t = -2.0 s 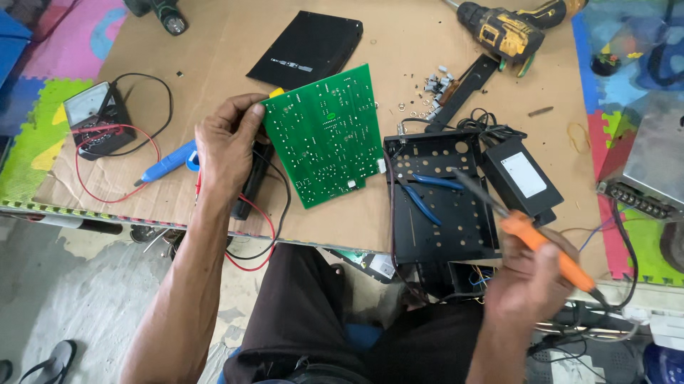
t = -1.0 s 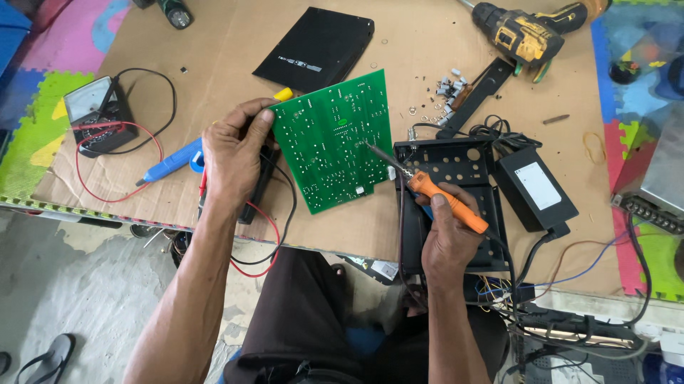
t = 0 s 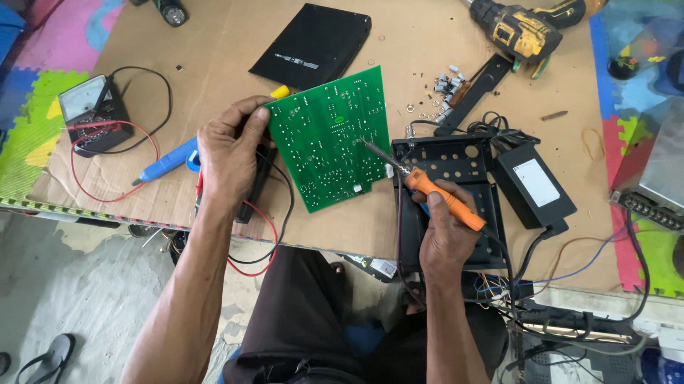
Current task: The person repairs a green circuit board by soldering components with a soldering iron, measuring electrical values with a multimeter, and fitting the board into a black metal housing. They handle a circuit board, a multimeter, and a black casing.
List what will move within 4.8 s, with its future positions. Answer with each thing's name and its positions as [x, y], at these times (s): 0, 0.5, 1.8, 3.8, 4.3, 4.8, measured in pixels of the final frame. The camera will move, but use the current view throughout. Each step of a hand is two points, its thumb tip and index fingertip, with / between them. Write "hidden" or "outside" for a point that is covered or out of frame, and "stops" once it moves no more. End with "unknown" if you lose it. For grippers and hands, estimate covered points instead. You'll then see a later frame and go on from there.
large green circuit board: [332, 139] [332, 138] [318, 132] [446, 256] [406, 221] [339, 163]
orange-handled soldering iron: [424, 183] [424, 184] [431, 192] hidden hidden [522, 216]
left hand: [266, 111]/[268, 101] [264, 110]/[269, 100] [264, 138]/[275, 127] [421, 307]/[422, 304] unknown
right hand: [434, 195]/[443, 184] [435, 196]/[442, 185] [452, 207]/[456, 198] unknown

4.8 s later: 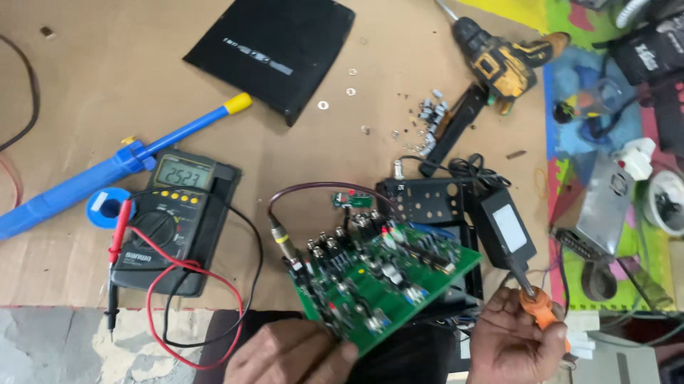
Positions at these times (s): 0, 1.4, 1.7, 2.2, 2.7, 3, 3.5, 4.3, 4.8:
large green circuit board: [379, 279] [379, 262] [372, 256] [378, 259] [379, 262] [376, 255] [373, 244] [362, 231] [365, 239]
orange-handled soldering iron: [539, 307] outside outside outside outside hidden hidden hidden hidden
blue-handled wire cutters: [433, 230] [433, 230] [433, 230] [433, 230] [433, 230] [417, 258] [465, 250] [410, 244] [415, 226]
left hand: [349, 351]/[358, 343] [300, 266]/[311, 244] [292, 271]/[303, 240] [299, 273]/[311, 244] [300, 269]/[308, 241] [299, 248]/[308, 230] [298, 232]/[304, 208] [289, 220]/[297, 199] [298, 233]/[306, 211]
right hand: [561, 330]/[551, 311] outside outside outside [627, 342]/[613, 339] [421, 284]/[437, 246] [460, 265]/[485, 235] [418, 234]/[423, 202] [419, 239]/[426, 211]

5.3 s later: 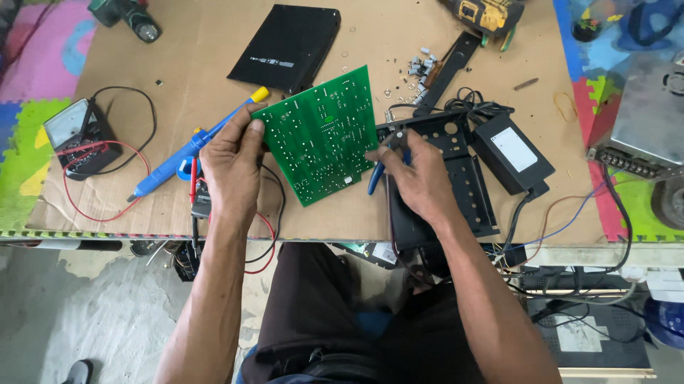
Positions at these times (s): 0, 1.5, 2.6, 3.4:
large green circuit board: [320, 135] [323, 146] [324, 156] [337, 145]
left hand: [257, 124]/[258, 108] [265, 144]/[265, 126] [267, 163]/[270, 143] [267, 180]/[273, 159]
right hand: [377, 149]/[377, 151] [357, 157]/[375, 129] [358, 169]/[372, 135] [361, 170]/[381, 135]

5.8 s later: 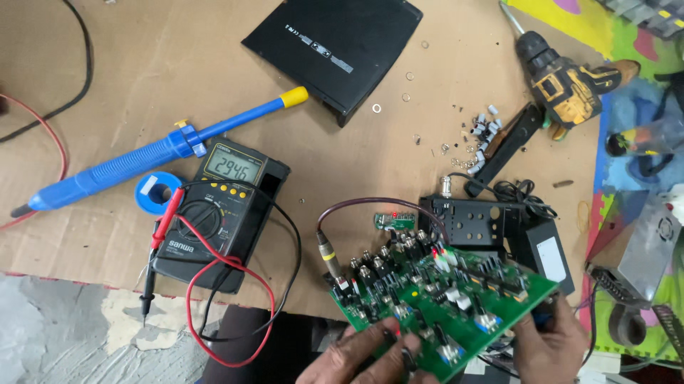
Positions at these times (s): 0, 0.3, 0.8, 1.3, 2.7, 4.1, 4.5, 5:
large green circuit board: [440, 301] [455, 327] [445, 362] [408, 345] [372, 311] [365, 301] [367, 304] [376, 315]
blue-handled wire cutters: [531, 325] [533, 335] [527, 381] outside outside outside outside outside
left hand: outside/[424, 349] outside outside outside outside [384, 352]/[394, 352] [396, 364]/[398, 362] [390, 364]/[399, 358]
right hand: [505, 302]/[520, 267] [566, 294]/[518, 275] [526, 347]/[500, 322] [464, 380]/[456, 346] outside/[402, 371] [381, 370]/[395, 359] [382, 370]/[395, 357] outside/[441, 379]

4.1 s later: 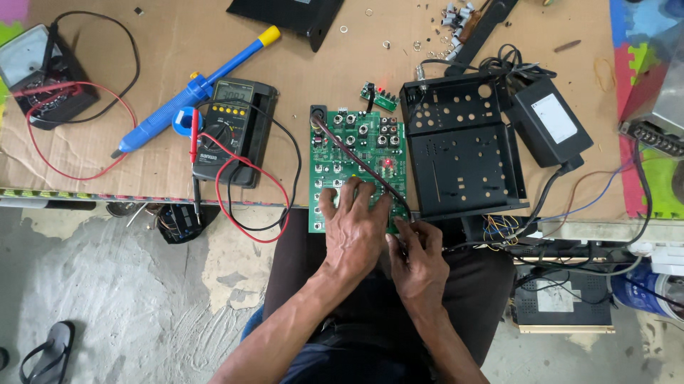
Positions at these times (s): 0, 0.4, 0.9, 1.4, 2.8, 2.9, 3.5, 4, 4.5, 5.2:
blue-handled wire cutters: [405, 247] [406, 248] [431, 240] [443, 161] [465, 181] stops
left hand: [377, 206]/[386, 206] [384, 208]/[387, 208] [381, 212]/[387, 203] [386, 231]/[390, 207] [334, 259]/[317, 245] [328, 247]/[308, 232] [319, 228]/[317, 224] stops
right hand: [390, 237]/[397, 222] [391, 238]/[398, 222] [419, 233]/[429, 217] [428, 167]/[453, 155] [387, 238]/[391, 219] [387, 238]/[391, 218] [358, 235]/[361, 214] [357, 232]/[358, 212] [359, 232]/[358, 216] [352, 231]/[355, 209]

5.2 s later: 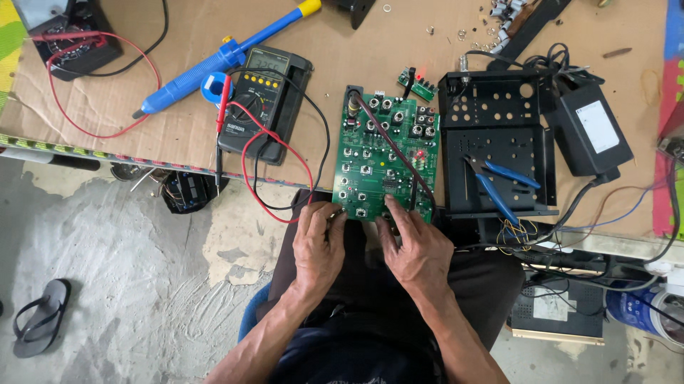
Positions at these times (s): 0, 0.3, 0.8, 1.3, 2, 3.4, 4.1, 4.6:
left hand: [343, 213]/[339, 208] [343, 212]/[339, 207] [345, 212]/[338, 205] [346, 211]/[340, 205] [344, 209]/[340, 203] [346, 204]/[339, 197] [340, 192]/[344, 181] [346, 194]/[342, 185]
right hand: [377, 219]/[384, 197] [378, 221]/[386, 197] [366, 212]/[368, 195] [354, 197]/[360, 192] [352, 196]/[353, 191] [349, 210]/[355, 202] stops

